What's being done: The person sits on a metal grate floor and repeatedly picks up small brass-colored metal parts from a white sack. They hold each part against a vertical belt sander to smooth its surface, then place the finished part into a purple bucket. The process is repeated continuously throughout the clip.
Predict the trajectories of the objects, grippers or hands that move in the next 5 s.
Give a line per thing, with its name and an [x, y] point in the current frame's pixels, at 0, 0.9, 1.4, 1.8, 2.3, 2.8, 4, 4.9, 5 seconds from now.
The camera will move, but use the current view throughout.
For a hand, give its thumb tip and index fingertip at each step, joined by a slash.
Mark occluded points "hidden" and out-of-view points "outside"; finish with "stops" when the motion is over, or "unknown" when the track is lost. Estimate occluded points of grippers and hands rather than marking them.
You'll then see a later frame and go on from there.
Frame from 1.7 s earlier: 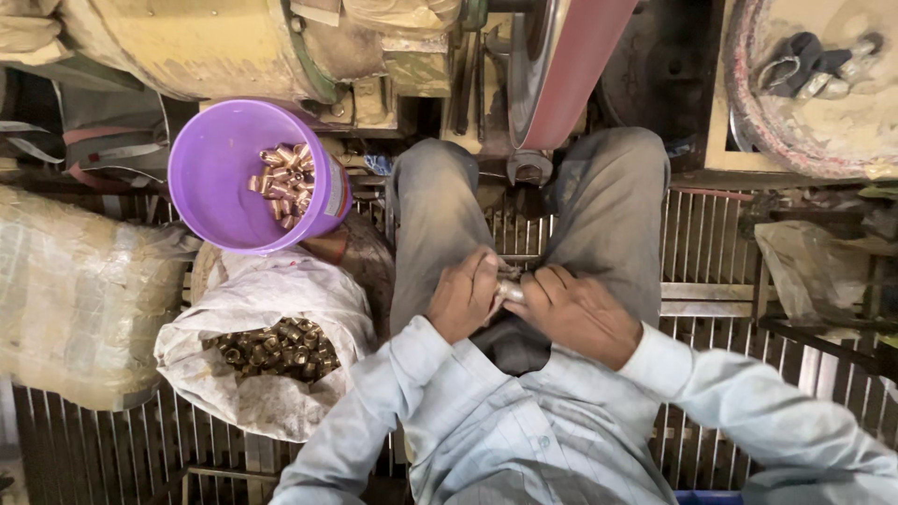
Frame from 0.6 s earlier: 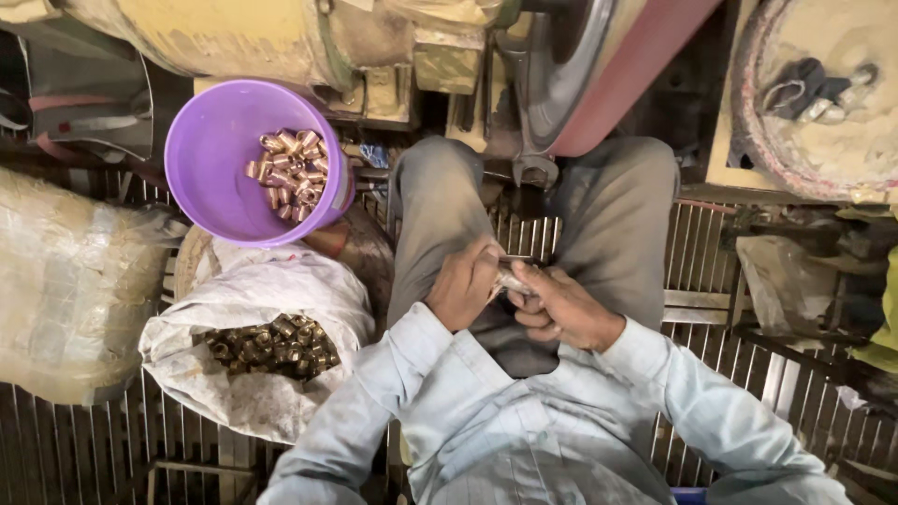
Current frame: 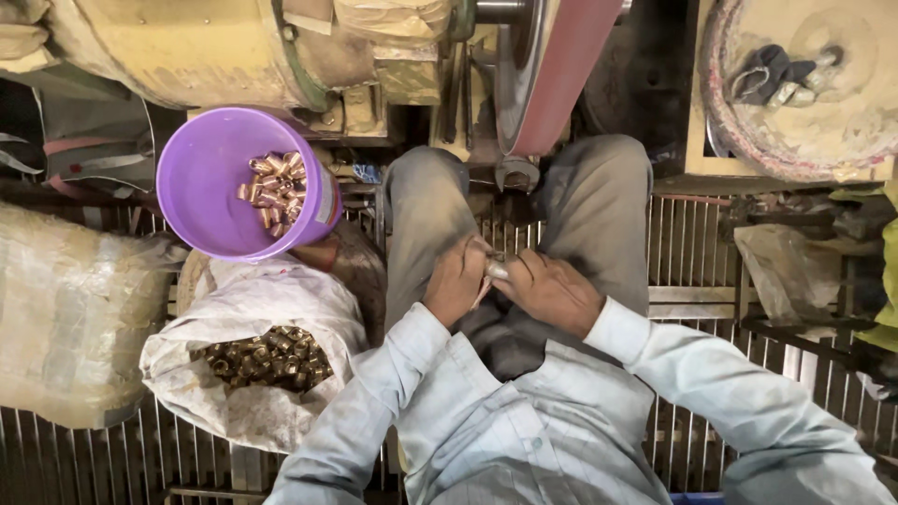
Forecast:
metal holder rod with silvery tip: [500, 271] [518, 263] [545, 277] [561, 234] [553, 169] stops
worn yellow and red pad: [486, 279] [482, 281] [499, 281] [510, 236] [518, 179] [513, 173] stops
small brass fitting: hidden [499, 257] [517, 276] [531, 231] [529, 166] stops
left hand: [489, 266]/[485, 250] [465, 245]/[478, 240] [510, 297]/[511, 257] [522, 250]/[529, 227] [529, 181]/[538, 171] [524, 172]/[533, 173] stops
right hand: [499, 283]/[516, 269] [528, 255]/[527, 280] [546, 286]/[543, 294] [556, 243]/[561, 222] [562, 174]/[559, 161] [554, 167]/[557, 162] [556, 167]/[557, 162] [557, 151]/[556, 181] [554, 151]/[556, 180]

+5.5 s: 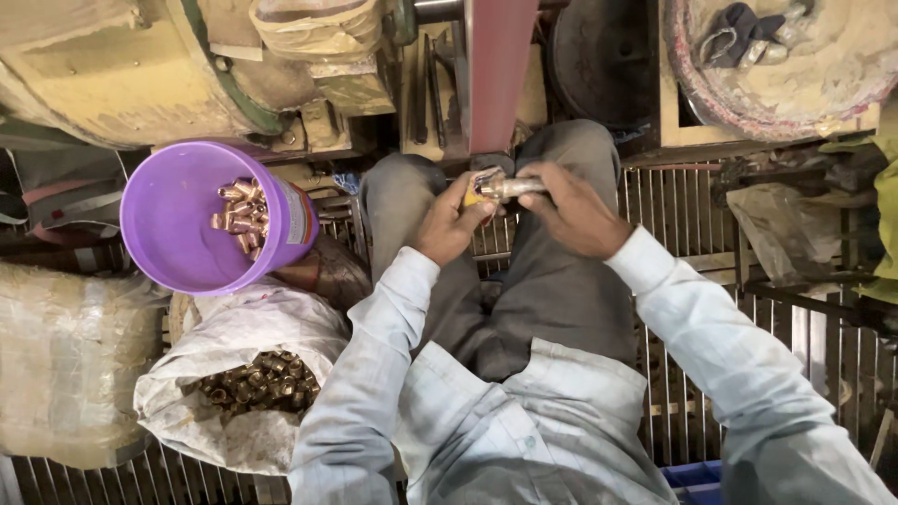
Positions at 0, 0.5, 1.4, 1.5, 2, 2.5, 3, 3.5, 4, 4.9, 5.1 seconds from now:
metal holder rod with silvery tip: [525, 187] [511, 171] [503, 165] [502, 165] [505, 165] [499, 168] [502, 168] [507, 168] [522, 229] [506, 168] [503, 169]
worn yellow and red pad: [477, 192] [475, 179] [472, 175] [472, 174] [472, 176] [469, 177] [469, 176] [470, 177] [478, 232] [471, 179] [469, 180]
small brass fitting: [492, 188] [487, 169] [484, 165] [482, 163] [482, 167] [479, 167] [480, 168] [483, 170] [494, 229] [481, 169] [481, 170]
left hand: [491, 204]/[496, 177] [489, 184]/[496, 167] [484, 171]/[496, 172] [485, 173]/[495, 169] [484, 175]/[494, 168] [484, 175]/[494, 170] [484, 175]/[494, 169] [483, 176]/[492, 172] [492, 245]/[495, 208] [485, 178]/[494, 171] [484, 178]/[493, 172]
right hand: [525, 198]/[526, 174] [521, 171]/[517, 162] [511, 151]/[514, 177] [513, 159]/[513, 169] [512, 168]/[510, 157] [510, 160]/[521, 171] [512, 149]/[519, 182] [510, 146]/[525, 176] [538, 220]/[536, 238] [519, 174]/[513, 156] [517, 170]/[512, 159]

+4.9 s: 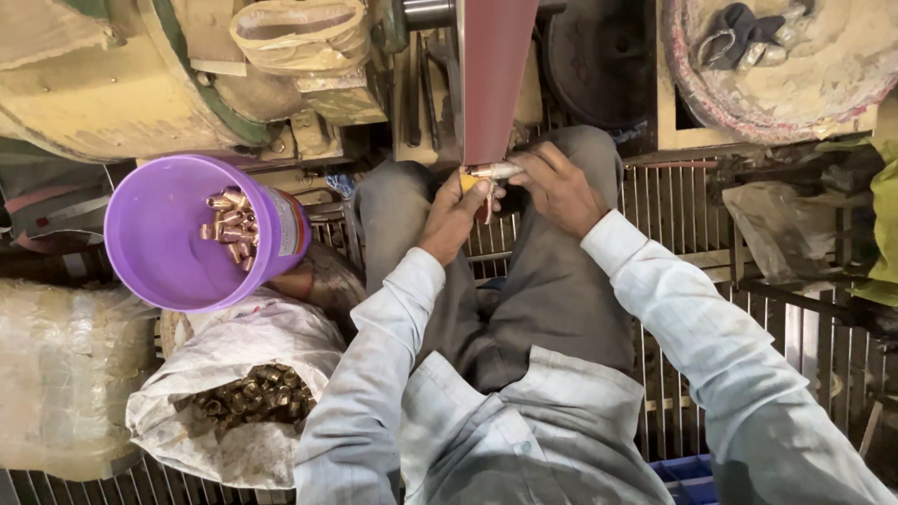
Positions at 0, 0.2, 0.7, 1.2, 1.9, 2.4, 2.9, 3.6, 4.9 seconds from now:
metal holder rod with silvery tip: [505, 170] [503, 171] [504, 172] [519, 190] [434, 319] [382, 323] [429, 309] [439, 322] [406, 321]
worn yellow and red pad: [471, 181] [469, 182] [470, 181] [476, 193] [384, 318] [281, 308] [120, 316] [265, 401] [342, 360]
left hand: [485, 180]/[495, 173] [484, 180]/[493, 174] [485, 179]/[495, 174] [489, 199]/[495, 177] [409, 308]/[418, 313] [274, 286]/[299, 284] [109, 300]/[112, 286] [265, 386]/[257, 383] [367, 357]/[358, 329]
right hand: [518, 176]/[513, 158] [516, 172]/[512, 161] [514, 154]/[517, 185] [523, 168]/[533, 199] [437, 308]/[450, 337] [387, 325]/[381, 306] [429, 321]/[431, 297] [433, 330]/[434, 305] [408, 332]/[393, 308]

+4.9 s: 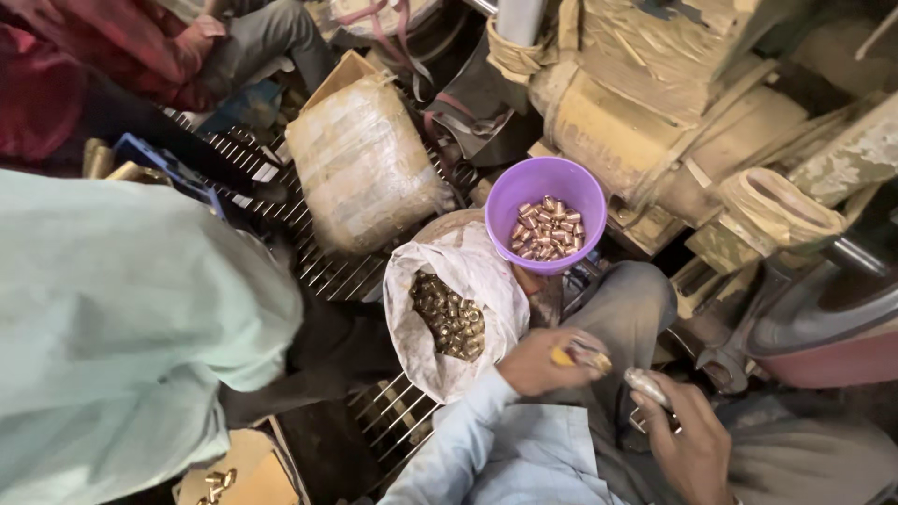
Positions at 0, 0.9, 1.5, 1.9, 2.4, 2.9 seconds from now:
metal holder rod with silvery tip: [647, 387] [705, 435] [698, 420] [691, 407] [700, 414] [697, 412]
worn yellow and red pad: [568, 355] [664, 381] [652, 370] [641, 367] [644, 371] [618, 347]
small brass fitting: [599, 363] [685, 412] [675, 397] [669, 387] [676, 392] [678, 389]
left hand: [591, 373]/[597, 352] [670, 419]/[674, 401] [672, 404]/[669, 391] [667, 400]/[677, 391] [674, 401]/[676, 392] [643, 361]/[653, 353]
right hand: [638, 393]/[649, 371] [694, 441]/[701, 421] [692, 432]/[706, 409] [687, 426]/[707, 404] [691, 426]/[705, 408] [684, 421]/[707, 405]

